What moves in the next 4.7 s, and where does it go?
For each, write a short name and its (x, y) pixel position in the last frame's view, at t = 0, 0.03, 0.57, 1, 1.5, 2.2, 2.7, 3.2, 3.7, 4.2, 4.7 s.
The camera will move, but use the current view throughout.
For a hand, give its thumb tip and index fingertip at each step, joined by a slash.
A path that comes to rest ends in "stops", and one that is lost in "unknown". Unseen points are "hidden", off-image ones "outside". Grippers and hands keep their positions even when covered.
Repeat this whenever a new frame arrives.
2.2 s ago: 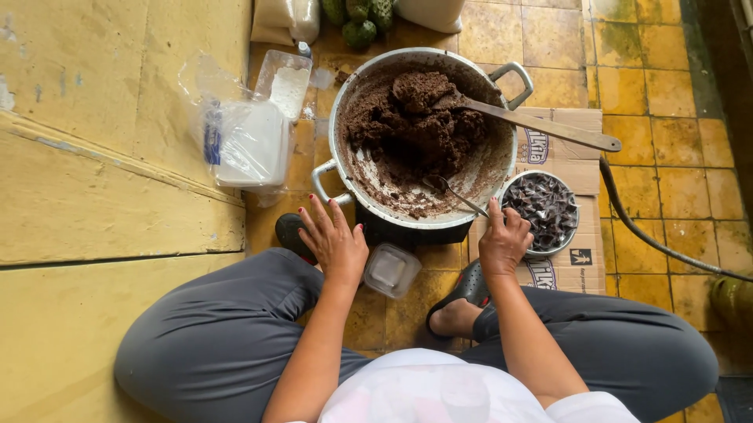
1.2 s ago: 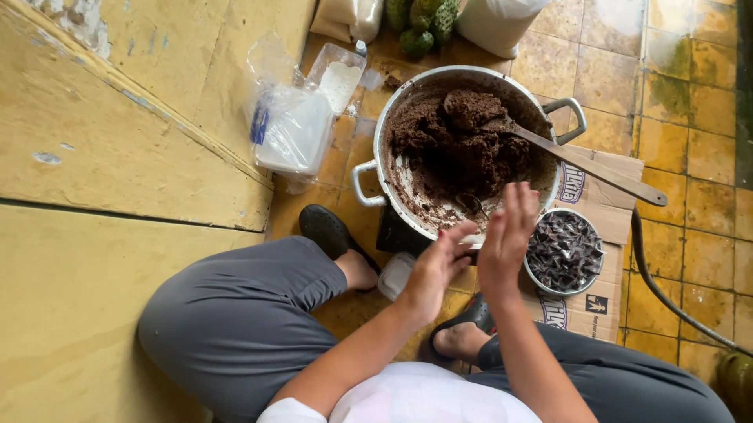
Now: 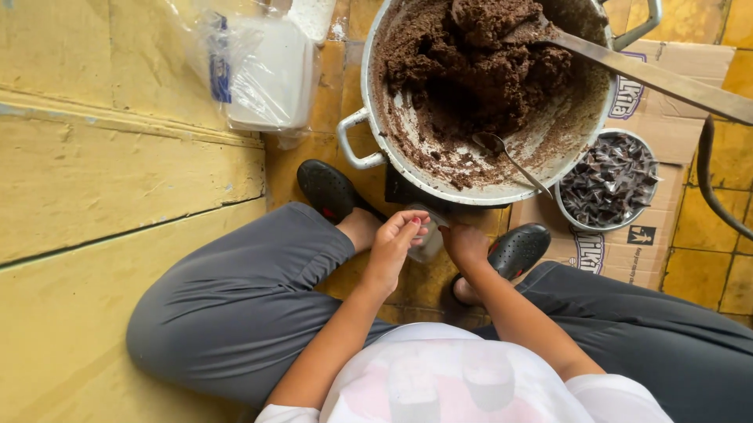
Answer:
small metal spoon: (515, 165) (515, 165) (515, 165) (515, 165) (515, 165) (507, 160) (490, 139) (449, 117) (441, 92) (447, 105) (423, 130)
small clear plastic wrapper: hidden hidden (425, 226) (435, 223) (419, 218) (432, 221) (434, 219) (442, 227) (438, 229) stops
left hand: (418, 220)/(425, 214) (419, 221)/(426, 214) (422, 224)/(417, 208) (432, 227)/(432, 228) (411, 214)/(409, 219) (418, 222)/(425, 212) (423, 222)/(432, 210) (433, 231)/(443, 219) (434, 232)/(443, 219) (433, 232)/(447, 221) (429, 228)/(441, 217)
right hand: (441, 228)/(456, 233) (441, 228)/(455, 234) (444, 228)/(441, 232) (442, 224)/(444, 237) (428, 242)/(437, 229) (517, 171)/(531, 170) (505, 162)/(506, 155) (459, 136)/(458, 107) (458, 120)/(455, 95) (468, 128)/(464, 109) (455, 148)/(437, 132)

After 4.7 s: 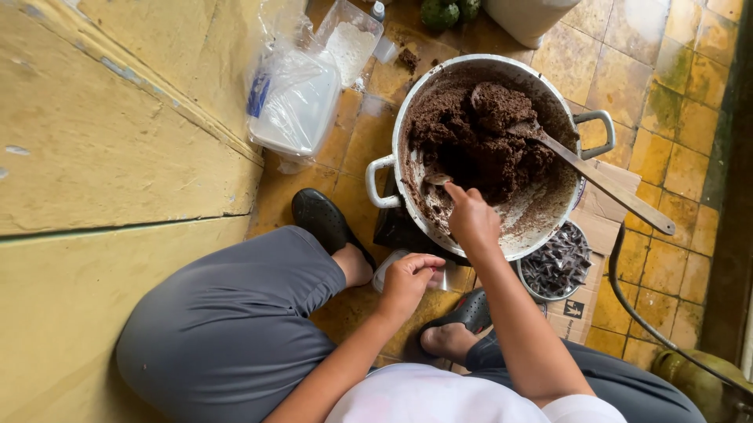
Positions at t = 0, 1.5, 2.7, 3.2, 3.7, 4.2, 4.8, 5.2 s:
small metal spoon: (445, 182) (463, 243) (444, 254) (455, 255) (462, 260) (463, 262) (495, 227) (482, 240)
small clear plastic wrapper: (440, 276) (414, 243) stops
small lump of brown paste: hidden (455, 230) (413, 247) stops
left hand: (432, 269)/(445, 261) (412, 251)/(408, 219) (417, 258)/(407, 221) (418, 259)/(406, 220) (412, 255)/(402, 213) stops
right hand: (462, 203)/(447, 187) (474, 263)/(462, 236) (457, 281)/(456, 256) (465, 278)/(461, 261) (480, 283)/(473, 266) (483, 284)/(470, 271) (508, 258)/(501, 237) (497, 268)/(489, 247)

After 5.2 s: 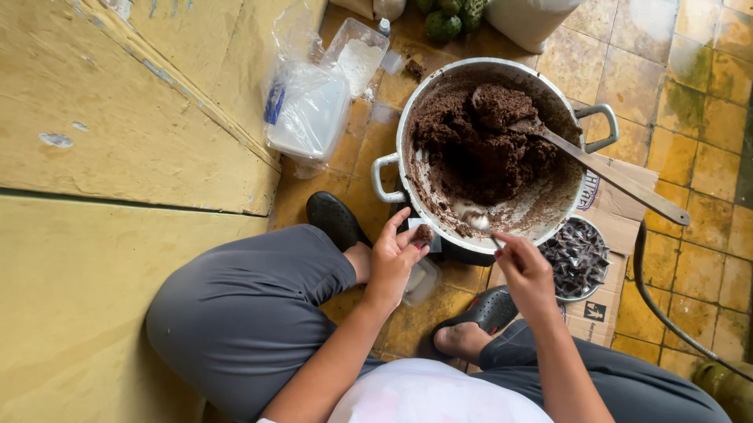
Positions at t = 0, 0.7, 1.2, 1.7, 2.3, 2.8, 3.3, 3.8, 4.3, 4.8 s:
small metal spoon: (488, 233) (496, 238) (508, 234) (508, 234) (508, 234) (508, 234) (508, 234) (508, 234) hidden hidden
small clear plastic wrapper: (424, 235) (425, 236) (441, 250) (447, 253) (448, 252) (445, 248) (479, 235) (484, 207) (462, 186) (467, 209)
small lump of brown paste: (422, 235) (424, 236) (440, 250) (446, 253) (448, 252) (443, 250) (479, 236) (483, 210) (461, 193) (467, 210)
left hand: (416, 250)/(405, 207) (415, 250)/(406, 206) (427, 261)/(428, 220) (432, 261)/(430, 218) (434, 252)/(440, 236) (431, 252)/(436, 233) (455, 230)/(469, 212) (462, 205)/(481, 190) (449, 203)/(447, 163) (445, 209)/(445, 174)
right hand: (502, 257)/(494, 237) (504, 260)/(497, 241) (470, 248)/(462, 234) (467, 255)/(462, 240) (462, 255)/(459, 241) (461, 256)/(457, 241) (500, 257)/(489, 230) (505, 198)/(486, 189) (482, 196)/(475, 176) (483, 213)/(473, 200)

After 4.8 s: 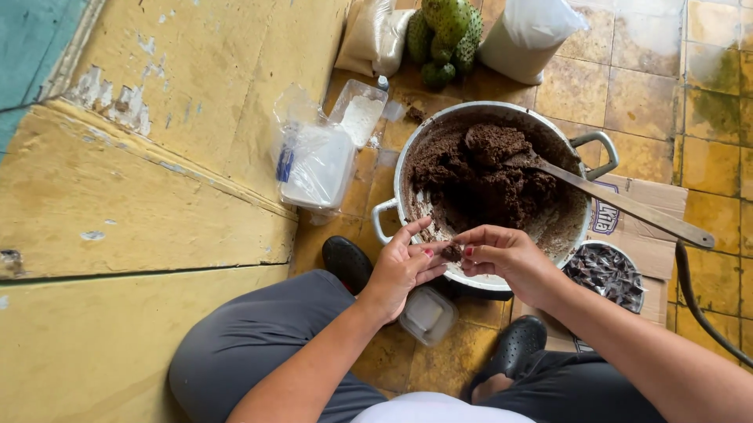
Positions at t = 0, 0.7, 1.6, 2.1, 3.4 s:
left hand: (430, 253)/(429, 220) (430, 256)/(431, 220) (425, 252)/(428, 218) (430, 263)/(438, 226) (447, 270)/(458, 249)
right hand: (468, 254)/(459, 242) (467, 261)/(451, 244) (469, 253)/(436, 243) (473, 248)/(444, 238) (468, 262)/(470, 266)

